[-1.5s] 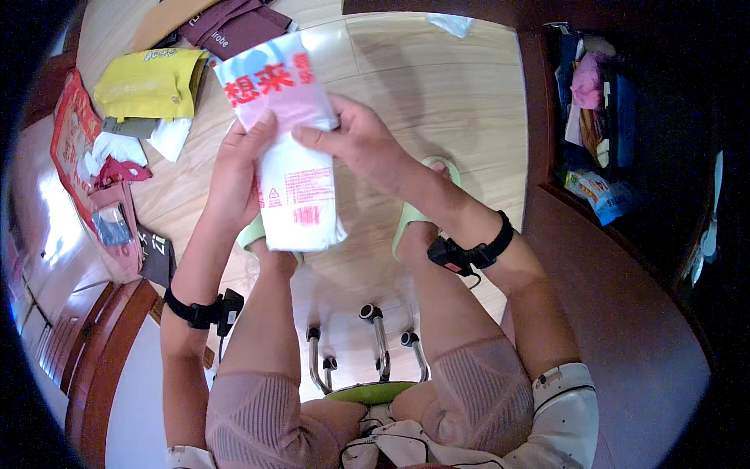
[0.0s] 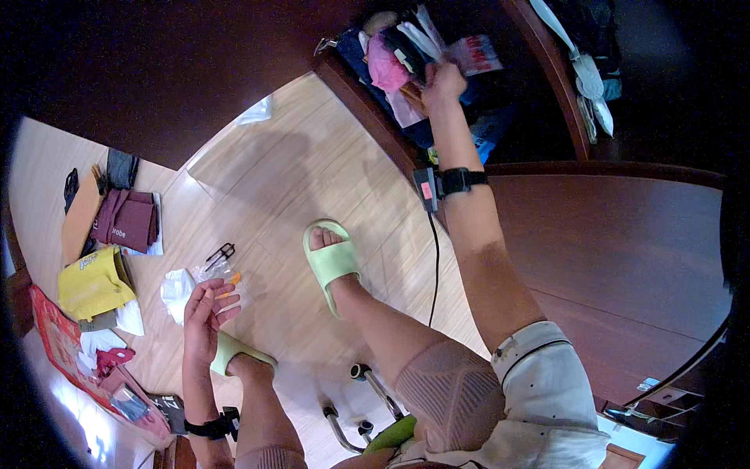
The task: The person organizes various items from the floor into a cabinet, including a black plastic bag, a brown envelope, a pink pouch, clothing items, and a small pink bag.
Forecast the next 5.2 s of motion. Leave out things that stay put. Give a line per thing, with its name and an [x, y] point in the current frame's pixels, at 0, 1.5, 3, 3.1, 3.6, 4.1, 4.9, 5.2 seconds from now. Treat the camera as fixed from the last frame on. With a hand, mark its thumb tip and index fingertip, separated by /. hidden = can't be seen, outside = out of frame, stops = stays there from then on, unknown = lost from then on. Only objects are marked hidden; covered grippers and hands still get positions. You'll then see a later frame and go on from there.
white plastic bag with red print: [459, 54] [430, 64] stops
yellow duck-print zip bag: [94, 284] [94, 284] [89, 290] [88, 288] [115, 280] [135, 291] [140, 316] [140, 301]
left hand: [208, 288]/[222, 281] [168, 286]/[178, 280] [105, 299]/[105, 291] [104, 296]/[102, 286] [103, 326]/[108, 307] [132, 338]/[123, 318] [126, 363]/[112, 342] [117, 364]/[104, 345]
right hand: [441, 57]/[447, 52] [233, 201]/[224, 190] [102, 286]/[105, 267] [101, 282]/[108, 271] [125, 227]/[126, 235] [147, 245]/[152, 247] [155, 250]/[159, 250] [183, 220]/[180, 230]

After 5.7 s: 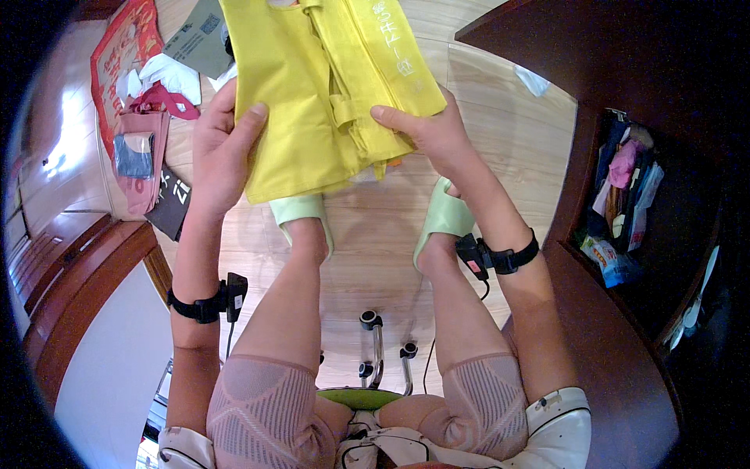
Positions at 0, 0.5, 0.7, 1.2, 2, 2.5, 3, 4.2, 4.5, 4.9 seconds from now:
yellow duck-print zip bag: [328, 88] [322, 89] [318, 92] [355, 107] [301, 132] [312, 127] [318, 128] [193, 165] [237, 150] [395, 78]
left hand: [264, 107]/[268, 76] [284, 109]/[284, 77] [286, 106]/[285, 82] [267, 133]/[301, 109] [238, 97]/[309, 70] [245, 101]/[296, 79] [224, 108]/[270, 80] [146, 136]/[175, 101] [184, 105]/[219, 78] [357, 87]/[365, 71]
right hand: [376, 113]/[381, 79] [384, 118]/[360, 66] [377, 127]/[346, 80] [372, 101]/[420, 38] [331, 114]/[370, 35] [316, 105]/[337, 28] [281, 129]/[266, 77] [289, 165]/[289, 137] [314, 165]/[309, 132] [422, 127]/[398, 89]

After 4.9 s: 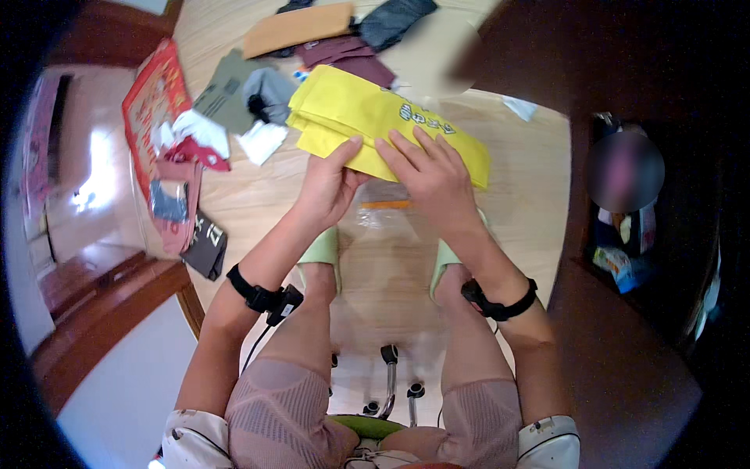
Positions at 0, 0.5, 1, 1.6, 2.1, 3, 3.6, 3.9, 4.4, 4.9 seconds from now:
yellow duck-print zip bag: [381, 127] [571, 165] [642, 189] stops
dark blue item in clear plastic wrap: [169, 199] [169, 199] [169, 199] [169, 199] [169, 199] [171, 200] [171, 194] [181, 161] [251, 144] [275, 151]
left hand: [357, 138]/[364, 123] [404, 178]/[436, 128] [393, 178]/[417, 143] [402, 176]/[427, 142] [400, 171]/[412, 149] [208, 204]/[194, 199] [176, 196]/[174, 192] [168, 172]/[175, 170] [227, 149]/[241, 153] [233, 148]/[252, 156]
right hand: [415, 164]/[389, 135] [560, 215]/[566, 180] [621, 216]/[633, 200] [595, 185]/[610, 169] [426, 188]/[419, 161] [392, 162]/[383, 125] [394, 162]/[381, 120] [394, 165]/[383, 124] [297, 158]/[299, 110] [341, 130]/[341, 126]

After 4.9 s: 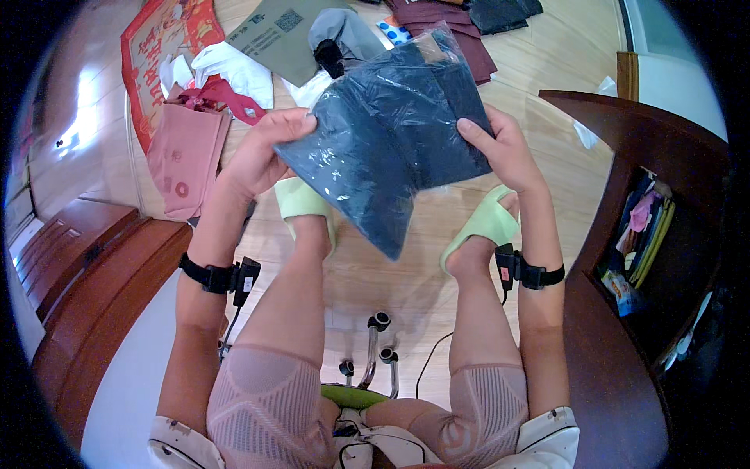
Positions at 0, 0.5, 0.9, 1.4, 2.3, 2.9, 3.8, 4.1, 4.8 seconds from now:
dark blue item in clear plastic wrap: [387, 135] [413, 115] [409, 121] [456, 125] [447, 191] stops
pink tote bag with red handles: [187, 158] [187, 158] [187, 158] [187, 158] [178, 158] [292, 119] [385, 132] [380, 147] [388, 159]
left hand: [309, 108]/[329, 122] [340, 133]/[355, 112] [350, 150]/[358, 116] [397, 177]/[451, 179] [211, 153]/[188, 140] [328, 167]/[335, 117] [278, 123]/[282, 83] [310, 114]/[324, 97] [371, 139]/[373, 129]
right hand: [458, 126]/[449, 115] [474, 133]/[465, 119] [466, 146]/[462, 131] [508, 160]/[479, 117] [480, 144]/[488, 126] [340, 161]/[336, 129] [544, 86]/[535, 66] [449, 125]/[442, 122] [371, 196]/[371, 135]

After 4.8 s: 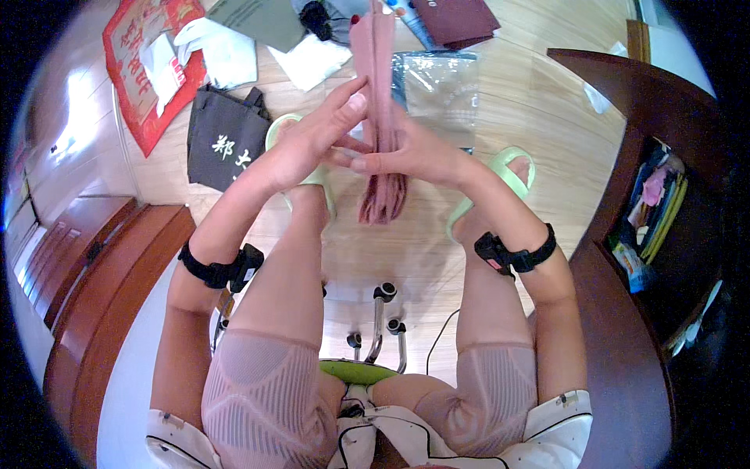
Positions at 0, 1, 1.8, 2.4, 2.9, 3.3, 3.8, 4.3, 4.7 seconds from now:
pink tote bag with red handles: [380, 117] [343, 107] [415, 97] [393, 104] [415, 119] [421, 128] [429, 118] [419, 145] [390, 111]
left hand: [359, 97]/[365, 89] [277, 102]/[288, 85] [377, 152]/[392, 123] [351, 70]/[346, 55] [373, 112]/[371, 83] [371, 127]/[372, 87] [351, 92]/[339, 93] [349, 54]/[347, 51] [346, 58]/[345, 50]
right hand: [364, 161]/[363, 96] [432, 119]/[418, 89] [412, 109]/[409, 95] [419, 100]/[435, 56] [431, 88]/[421, 51] [440, 75]/[417, 64] [448, 75]/[441, 66] [439, 43]/[449, 77] [397, 82]/[401, 80]

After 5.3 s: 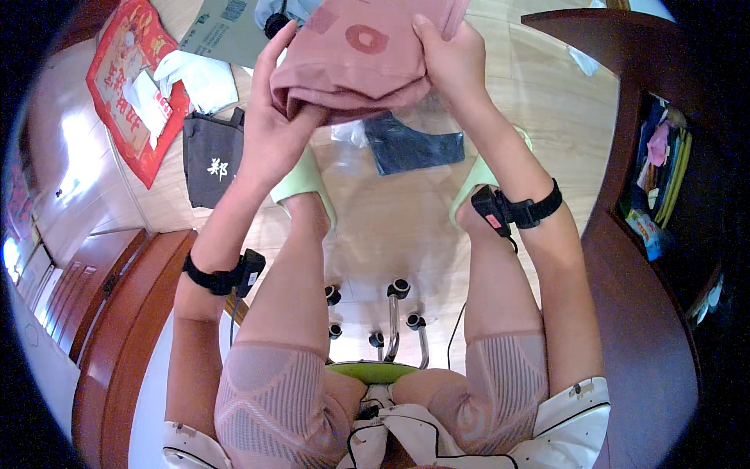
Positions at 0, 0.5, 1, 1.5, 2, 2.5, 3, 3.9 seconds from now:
pink tote bag with red handles: [369, 41] [386, 34] [380, 58] [354, 100] [368, 90] [386, 79] [388, 76] [415, 60]
left hand: [323, 102]/[291, 30] [284, 91]/[299, 58] [320, 75]/[331, 80] [308, 56]/[329, 63] [283, 55]/[323, 65] [328, 86]/[319, 48] [341, 108]/[331, 68] [364, 157]/[341, 162]
right hand: [416, 20]/[427, 26] [431, 33]/[435, 23] [426, 48]/[425, 40] [383, 94]/[382, 73] [406, 74]/[403, 66] [417, 61]/[416, 55] [422, 61]/[421, 52] [449, 44]/[453, 34]

